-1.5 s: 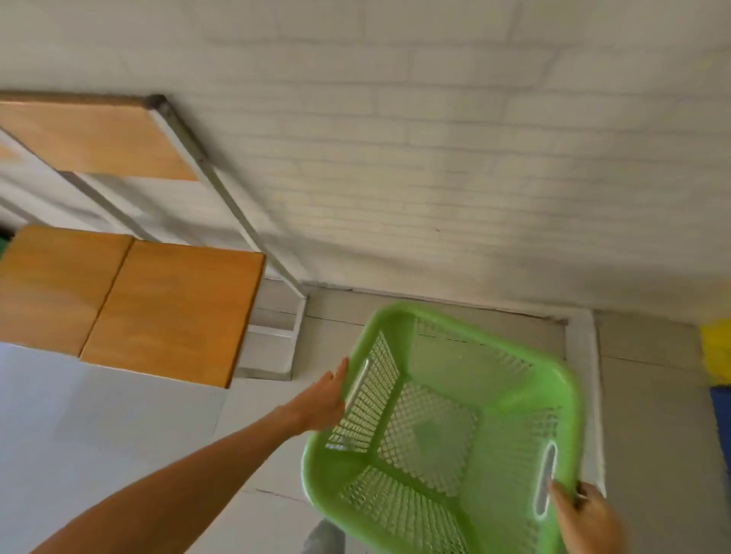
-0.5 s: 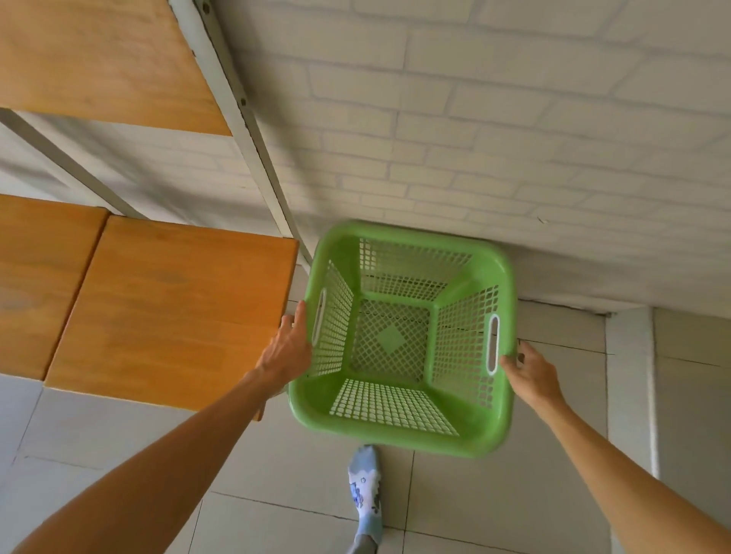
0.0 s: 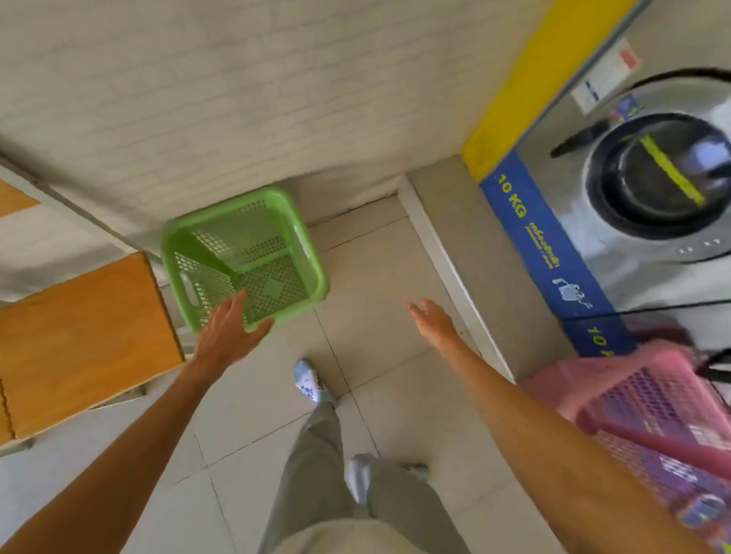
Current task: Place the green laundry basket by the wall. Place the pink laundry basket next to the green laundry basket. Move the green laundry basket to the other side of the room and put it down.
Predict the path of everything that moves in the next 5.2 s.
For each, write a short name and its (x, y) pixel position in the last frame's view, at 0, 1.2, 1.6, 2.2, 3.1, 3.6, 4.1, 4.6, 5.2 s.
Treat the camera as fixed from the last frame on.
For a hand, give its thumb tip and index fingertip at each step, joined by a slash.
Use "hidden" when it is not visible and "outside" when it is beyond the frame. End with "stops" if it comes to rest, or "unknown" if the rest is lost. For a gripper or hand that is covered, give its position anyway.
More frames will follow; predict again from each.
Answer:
green laundry basket: (246, 265) (246, 265) (246, 265) (246, 265) (246, 265) (246, 265) (246, 265) (266, 276) (277, 276)
pink laundry basket: (645, 428) (645, 428) (657, 438) (573, 432) (431, 238) (394, 209) (396, 200) stops
left hand: (272, 323)/(243, 292) (637, 412)/(626, 374) (637, 402)/(623, 379) (529, 427)/(523, 432) (370, 266)/(368, 268) (352, 238)/(349, 232) (338, 218)/(317, 215) (191, 271)/(171, 268) (170, 285)/(153, 269)
right hand: (410, 303)/(423, 301) outside outside (682, 440)/(675, 440) (502, 199)/(502, 206) (445, 185)/(438, 183) (411, 173)/(417, 164) (304, 230)/(309, 220) (308, 230)/(312, 221)

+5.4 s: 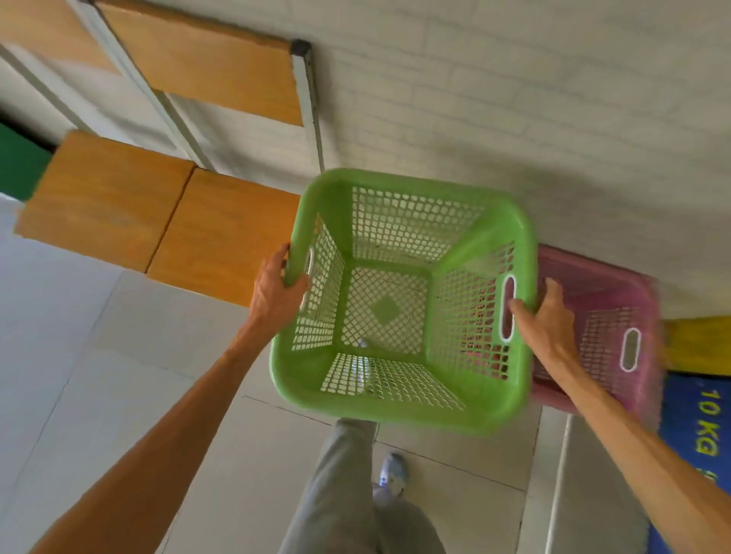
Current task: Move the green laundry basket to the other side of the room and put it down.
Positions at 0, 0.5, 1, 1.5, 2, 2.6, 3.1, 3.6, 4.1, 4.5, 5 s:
green laundry basket: (402, 300) (292, 518) outside outside outside outside outside outside outside outside outside
left hand: (304, 278)/(288, 243) outside unknown
right hand: (514, 301)/(533, 286) outside/(392, 478) outside outside outside outside outside (11, 163)/(26, 160) outside/(14, 142) outside outside

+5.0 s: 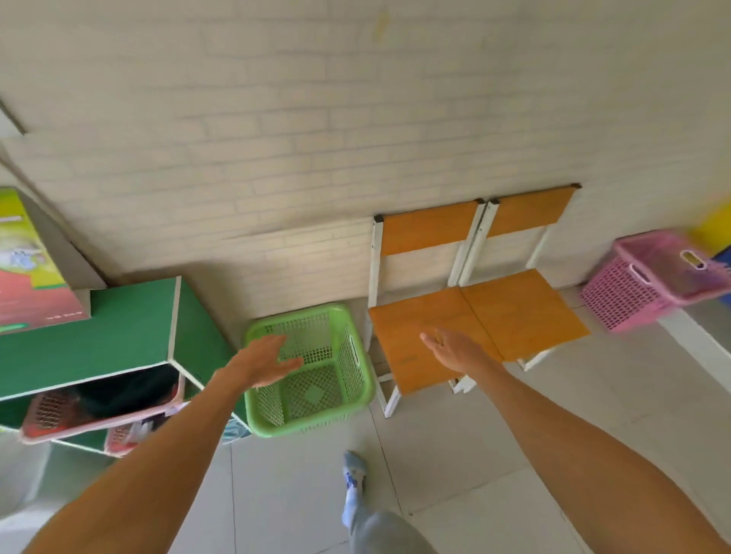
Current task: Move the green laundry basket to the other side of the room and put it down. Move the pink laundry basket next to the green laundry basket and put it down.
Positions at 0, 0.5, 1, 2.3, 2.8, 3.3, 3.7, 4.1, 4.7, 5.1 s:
pink laundry basket: (653, 278) (653, 278) (653, 278) (653, 278) (653, 278) (650, 277) (632, 288) (685, 277) outside outside
left hand: (303, 361)/(286, 333) (530, 388)/(512, 343) outside/(728, 336) outside outside (692, 267)/(675, 263) (654, 270)/(636, 269) (722, 235)/(703, 238) outside outside
right hand: (421, 333)/(436, 331) outside outside outside outside outside (702, 253)/(700, 259) outside outside outside

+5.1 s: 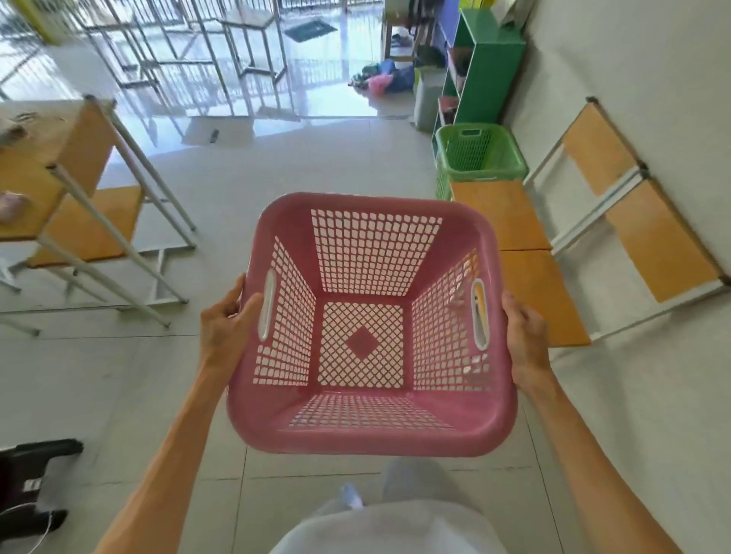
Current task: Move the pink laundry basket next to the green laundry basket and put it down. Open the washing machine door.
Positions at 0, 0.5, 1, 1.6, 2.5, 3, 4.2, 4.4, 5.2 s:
pink laundry basket: (371, 328) (342, 215) (331, 134) (391, 78) (493, 65) (494, 99) (490, 106) (490, 79) (490, 79)
left hand: (256, 293)/(246, 268) (248, 167)/(240, 155) (259, 84)/(255, 78) (351, 23)/(354, 18) (486, 21)/(497, 13) (484, 67)/(497, 62) (483, 87)/(489, 89) (493, 63)/(502, 68) outside
right hand: (505, 294)/(486, 314) (427, 163)/(415, 181) (395, 82)/(390, 106) (438, 45)/(438, 66) (518, 64)/(519, 72) (512, 104)/(513, 114) (498, 117)/(498, 128) (506, 84)/(496, 93) outside/(458, 16)

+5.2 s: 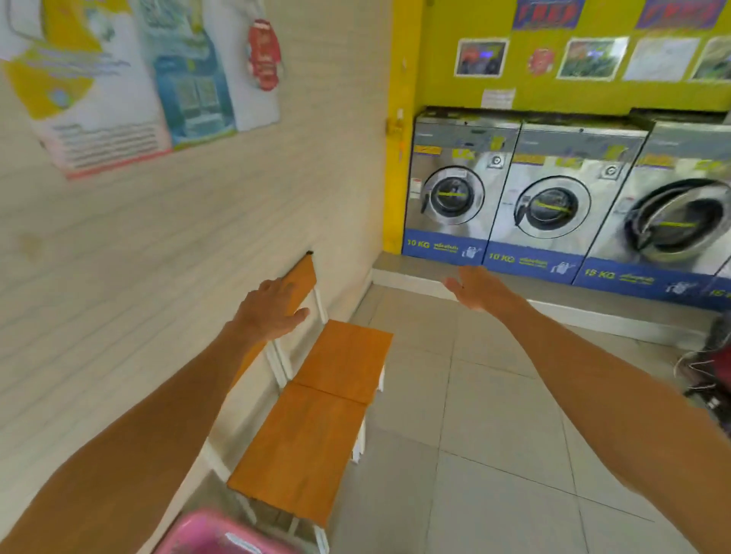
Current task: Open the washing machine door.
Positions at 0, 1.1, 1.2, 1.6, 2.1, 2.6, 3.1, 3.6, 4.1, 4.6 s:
round steel washing machine door: (552, 208) (552, 208) (552, 208) (552, 208) (552, 208) (552, 208) (554, 207) (554, 208) (565, 218) (581, 225)
left hand: (307, 310)/(292, 284) (458, 205)/(449, 197) (462, 200)/(455, 191) (488, 190)/(480, 184) (500, 178)/(494, 175) (508, 177)/(503, 175) (510, 184)/(517, 180) (504, 186)/(517, 178) (514, 187)/(520, 176) (533, 188)/(529, 180)
right hand: (445, 279)/(462, 284) (517, 199)/(525, 201) (517, 196)/(525, 197) (529, 190)/(538, 192) (528, 178)/(533, 182) (528, 191)/(532, 193) (526, 201)/(527, 205) (527, 205)/(529, 209) (557, 221)/(560, 223) (596, 228)/(595, 229)

